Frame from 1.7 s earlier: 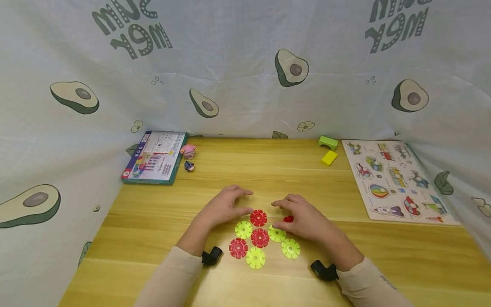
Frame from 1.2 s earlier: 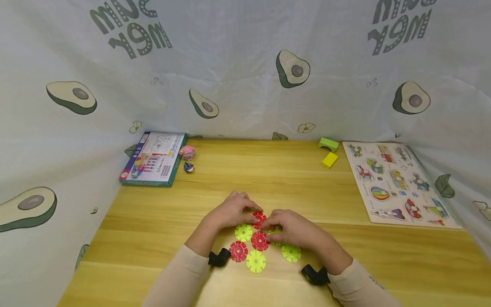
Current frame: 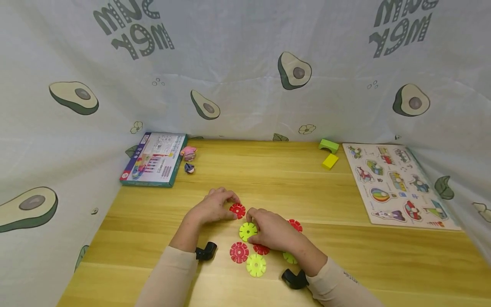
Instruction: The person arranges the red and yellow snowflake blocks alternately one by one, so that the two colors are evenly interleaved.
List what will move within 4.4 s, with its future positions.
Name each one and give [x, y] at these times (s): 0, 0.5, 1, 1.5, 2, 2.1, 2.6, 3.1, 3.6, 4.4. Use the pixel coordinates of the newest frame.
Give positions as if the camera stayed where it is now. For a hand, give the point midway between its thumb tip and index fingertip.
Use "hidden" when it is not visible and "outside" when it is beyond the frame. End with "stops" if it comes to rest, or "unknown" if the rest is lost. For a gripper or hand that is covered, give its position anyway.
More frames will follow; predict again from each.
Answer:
red snowflake block: [238, 211] [237, 209] [222, 184] [208, 180] [209, 179] [207, 178] [206, 177] stops
yellow snowflake block: [248, 231] [249, 227] [253, 206] [233, 183] [225, 179] stops
left hand: [247, 212] [247, 209] [228, 180] [213, 176] [215, 181] [215, 180] [212, 178] [214, 178] [216, 178] [238, 179]
right hand: [256, 234] [258, 227] [261, 205] [242, 182] [233, 178] [233, 178] [232, 179] [233, 178] [235, 180] [246, 212]

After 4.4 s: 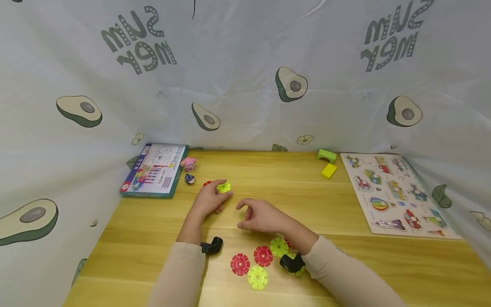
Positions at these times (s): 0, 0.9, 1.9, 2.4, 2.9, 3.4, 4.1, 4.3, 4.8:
red snowflake block: [240, 264] [239, 264] [237, 251] [237, 195] [240, 190] stops
left hand: [238, 188] [233, 186] [234, 186] [234, 186] [234, 186] [234, 187] [240, 190] [245, 190] [248, 187]
right hand: [245, 221] [246, 266] [242, 249] [245, 194] [250, 188] [248, 188] [253, 195] [261, 207] [267, 266]

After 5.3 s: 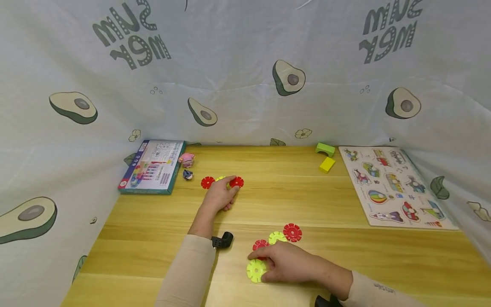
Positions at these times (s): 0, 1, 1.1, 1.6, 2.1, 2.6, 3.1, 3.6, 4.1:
yellow snowflake block: [257, 270] [257, 244] [257, 233] [254, 192] [253, 183] stops
right hand: [264, 274] [263, 244] [263, 233] [263, 191] [264, 182] [263, 185] [268, 204] [273, 246] [271, 254]

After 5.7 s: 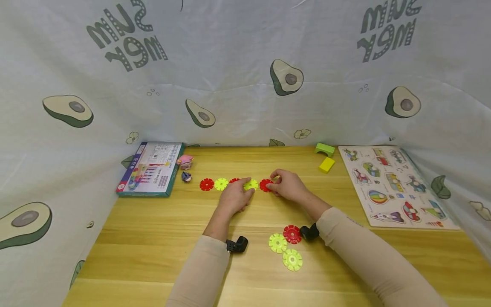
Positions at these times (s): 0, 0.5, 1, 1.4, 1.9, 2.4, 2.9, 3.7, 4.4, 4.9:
yellow snowflake block: [278, 243] [278, 243] [278, 243] [278, 243] [276, 243] [276, 237] [286, 191] [281, 187] stops
left hand: [262, 185] [263, 185] [275, 187] [280, 185] [279, 185] [278, 185] [279, 185] [281, 186] [297, 187] [294, 187]
right hand: [278, 183] [278, 186] [285, 213] [287, 243] [285, 245] [285, 235] [296, 189] [295, 185] [303, 235] [302, 237]

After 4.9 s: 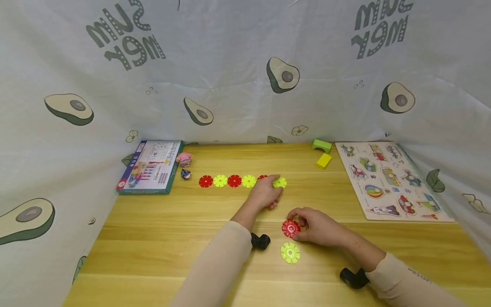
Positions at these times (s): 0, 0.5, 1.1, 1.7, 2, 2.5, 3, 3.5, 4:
red snowflake block: [291, 228] [295, 219] [297, 182] stops
yellow snowflake block: [290, 252] [290, 252] [290, 252] [290, 252] [290, 252] [290, 252] [291, 252] [302, 224] [314, 183]
left hand: [292, 183] [292, 183] [292, 183] [293, 183] [296, 185] [310, 185] stops
right hand: [299, 231] [304, 217] [308, 180] [309, 186] [311, 204] [306, 247] [300, 256] [313, 221] [326, 182]

